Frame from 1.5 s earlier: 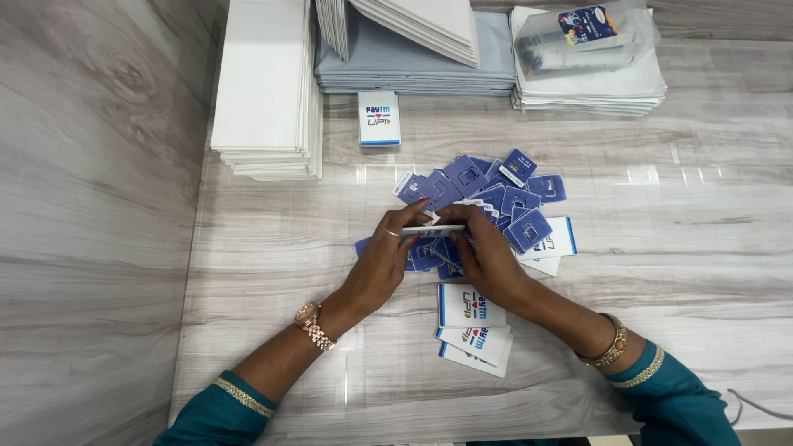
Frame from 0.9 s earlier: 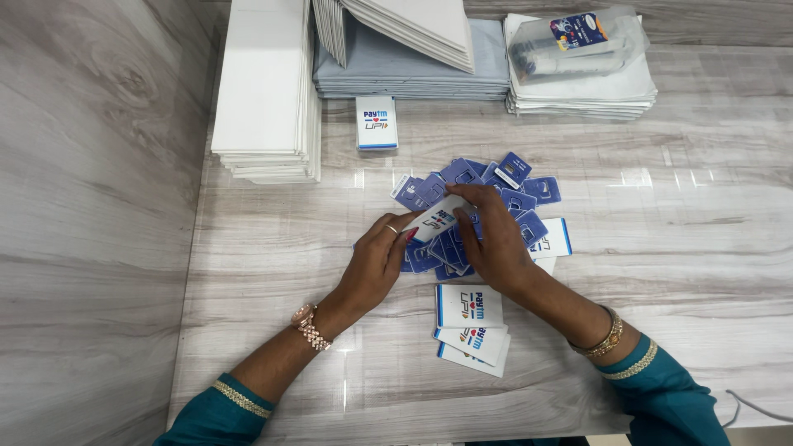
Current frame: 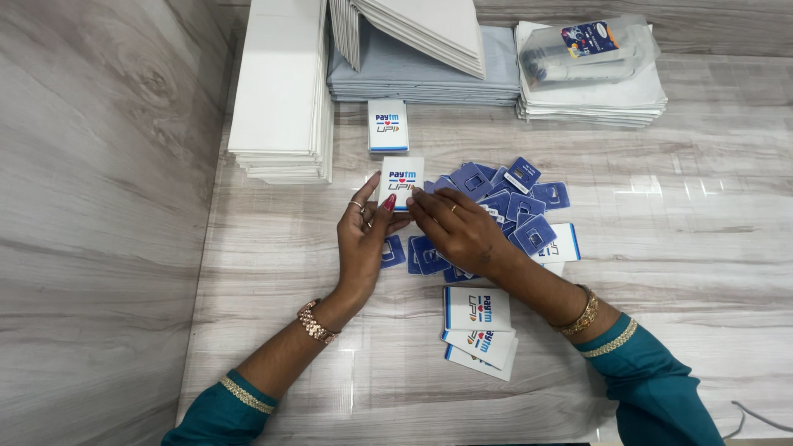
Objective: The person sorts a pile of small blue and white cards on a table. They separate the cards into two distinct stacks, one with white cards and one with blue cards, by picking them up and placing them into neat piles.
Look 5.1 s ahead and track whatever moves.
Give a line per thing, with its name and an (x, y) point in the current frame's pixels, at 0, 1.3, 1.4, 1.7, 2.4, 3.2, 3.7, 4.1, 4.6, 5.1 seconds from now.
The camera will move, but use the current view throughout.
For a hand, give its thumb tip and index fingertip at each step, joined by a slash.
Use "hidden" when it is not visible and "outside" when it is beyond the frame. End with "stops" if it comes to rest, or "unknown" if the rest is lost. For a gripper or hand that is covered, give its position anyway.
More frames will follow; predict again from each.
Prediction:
bunch of white Paytm cards: (401, 183) (391, 125) (391, 125) (391, 125) (391, 125) (391, 125) (391, 125) (391, 125) (391, 125) hidden
bunch of white Paytm cards: (478, 331) (478, 331) (478, 331) (479, 327) (465, 314) (446, 265) (439, 245) (414, 252) (413, 155) (394, 115)
left hand: (390, 204)/(385, 176) (385, 172)/(370, 115) (386, 181)/(384, 127) (459, 329)/(468, 248) (465, 346)/(479, 275) (432, 278)/(436, 229) (432, 268)/(416, 207) (398, 245)/(420, 209) (384, 181)/(346, 134) (385, 153)/(359, 100)
right hand: (424, 223)/(411, 202) (425, 170)/(427, 141) (442, 185)/(444, 165) (488, 333)/(486, 273) (492, 342)/(487, 295) (472, 280)/(455, 252) (466, 269)/(463, 252) (443, 287)/(439, 270) (441, 179)/(437, 163) (413, 152)/(400, 134)

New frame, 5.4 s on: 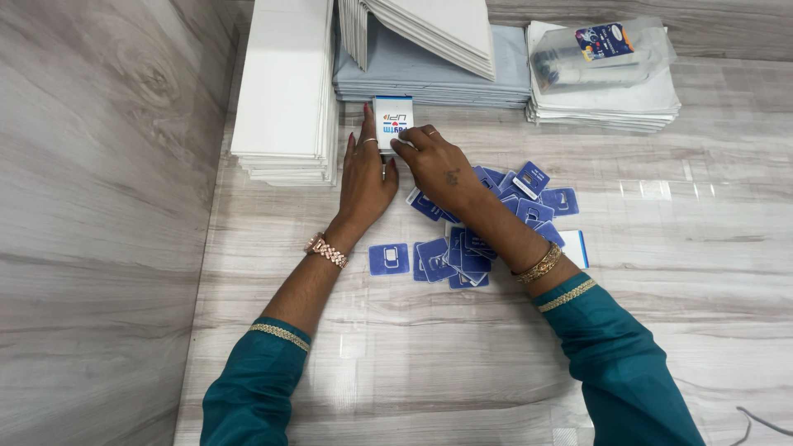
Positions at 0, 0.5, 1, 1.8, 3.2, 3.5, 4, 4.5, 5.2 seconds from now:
bunch of white Paytm cards: (572, 249) (572, 249) (501, 274) (513, 266) (493, 208) (468, 221) (468, 233) (470, 238) (464, 210)
pile of loose blue cards: (473, 238) (473, 238) (467, 240) (466, 243) (458, 283) stops
left hand: (389, 162)/(362, 106) (416, 179)/(387, 115) (444, 255)/(441, 207) (464, 241)/(448, 183) (459, 193)/(452, 171) (471, 213)/(483, 195) (466, 216)/(469, 196) (459, 214)/(477, 186) (441, 189)/(469, 188)
right hand: (412, 159)/(395, 140) (528, 207)/(522, 168) (470, 270)/(465, 226) (523, 288)/(525, 236) (501, 213)/(508, 190) (465, 246)/(492, 181) (437, 279)/(461, 195) (445, 280)/(472, 181) (451, 256)/(466, 215)

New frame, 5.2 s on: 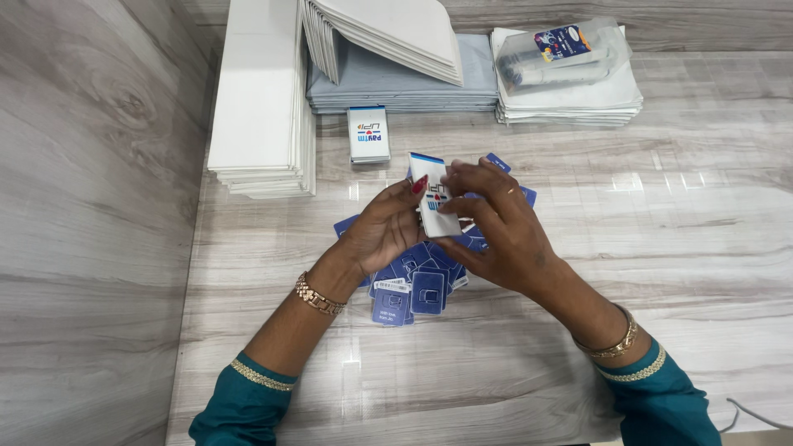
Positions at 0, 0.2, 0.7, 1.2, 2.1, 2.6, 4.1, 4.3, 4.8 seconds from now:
bunch of white Paytm cards: (434, 196) (416, 176) (374, 124) (373, 121) (368, 131) stops
pile of loose blue cards: (419, 259) (419, 259) (419, 259) (419, 259) (417, 241) (428, 247) (431, 273) stops
left hand: (418, 182)/(447, 180) (396, 162)/(429, 166) (368, 168)/(341, 125) (368, 169)/(358, 125) (430, 290)/(383, 215) (427, 299)/(390, 213) (441, 262)/(430, 208) (437, 264)/(431, 212) (440, 266)/(423, 192)
right hand: (432, 245)/(441, 204) (433, 208)/(438, 198) (387, 153)/(379, 144) (388, 150)/(377, 143) (452, 231)/(457, 183) (445, 277)/(461, 209) (445, 253)/(441, 203) (444, 257)/(441, 200) (452, 249)/(438, 202)

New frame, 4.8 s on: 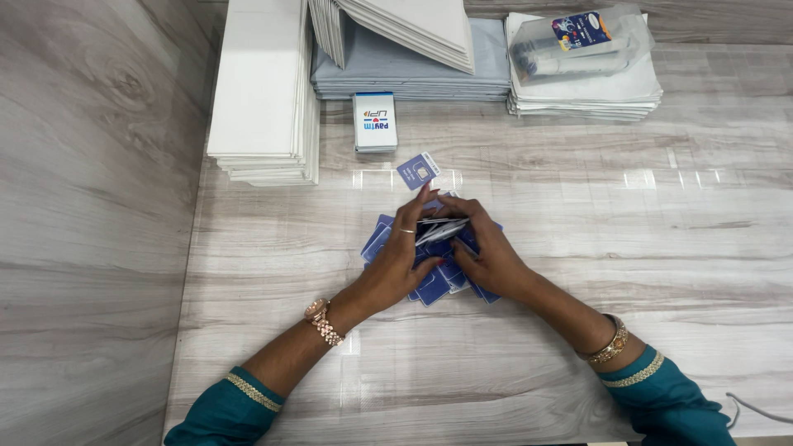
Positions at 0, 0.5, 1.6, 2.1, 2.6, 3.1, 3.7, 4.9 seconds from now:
left hand: (443, 264)/(428, 188) (434, 244)/(426, 182) stops
right hand: (455, 246)/(443, 197) (448, 239)/(437, 220) (458, 211)/(443, 207) (463, 234)/(446, 192) (453, 246)/(437, 203) (439, 240)/(438, 228) (440, 235)/(454, 202) (462, 217)/(452, 212)

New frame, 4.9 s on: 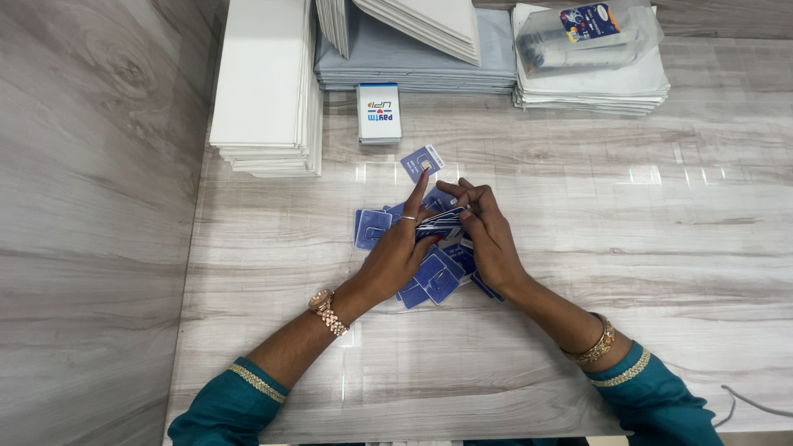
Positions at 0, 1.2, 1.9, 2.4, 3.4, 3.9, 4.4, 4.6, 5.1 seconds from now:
bunch of blue SIM cards: (441, 223) (434, 231) (439, 227) (444, 226) (439, 225) (433, 223) (410, 222) (427, 242) (438, 246)
left hand: (438, 242)/(420, 173) (435, 245)/(439, 186) (440, 244)/(439, 186) (437, 244)/(442, 193) (438, 243)/(428, 182) (441, 238)/(415, 171) (415, 216)/(436, 206) (429, 231)/(448, 232) (429, 241)/(452, 226)
right hand: (465, 210)/(455, 205) (435, 238)/(432, 223) (456, 230)/(455, 218) (461, 219)/(456, 210) (462, 252)/(442, 203) (458, 229)/(455, 205) (445, 246)/(462, 205) (422, 285)/(424, 201) (435, 286)/(429, 202)

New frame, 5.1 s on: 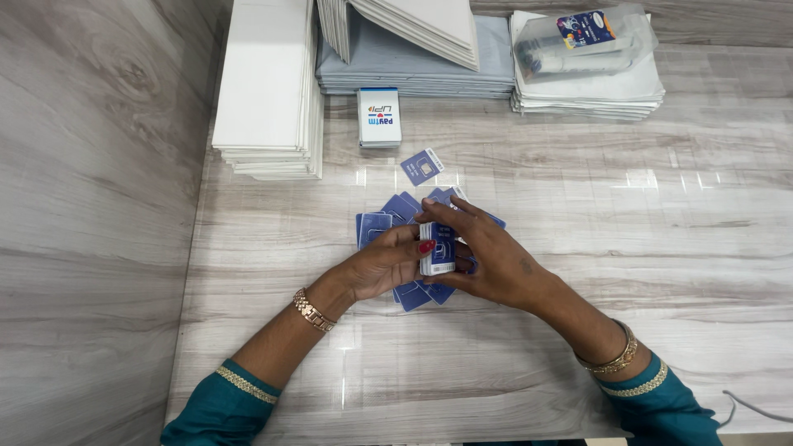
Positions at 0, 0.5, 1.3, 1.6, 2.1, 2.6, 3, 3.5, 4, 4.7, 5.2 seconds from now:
pile of loose blue cards: (419, 281) (419, 281) (419, 281) (419, 281) (419, 281) (419, 281) (419, 281) (419, 281) (424, 243) (434, 270) (436, 272)
bunch of blue SIM cards: (437, 248) (445, 236) (434, 242) (435, 246) (463, 138) (437, 105) (435, 102) (430, 107) stops
left hand: (429, 243)/(451, 229) (422, 231)/(440, 224) (424, 240)/(448, 221) (426, 241)/(450, 221) (431, 179)/(438, 152) (440, 191)/(439, 161) (438, 191)/(438, 162) (426, 191)/(422, 156) (396, 253)/(364, 195) (417, 249)/(410, 197) (418, 239)/(414, 181)
right hand: (434, 288)/(429, 205) (458, 282)/(465, 202) (428, 282)/(437, 239) (429, 283)/(432, 232) (456, 175)/(472, 126) (434, 132)/(436, 98) (433, 127)/(434, 97) (441, 144)/(439, 110) (439, 219)/(451, 176) (417, 246)/(429, 196) (427, 224)/(433, 190)

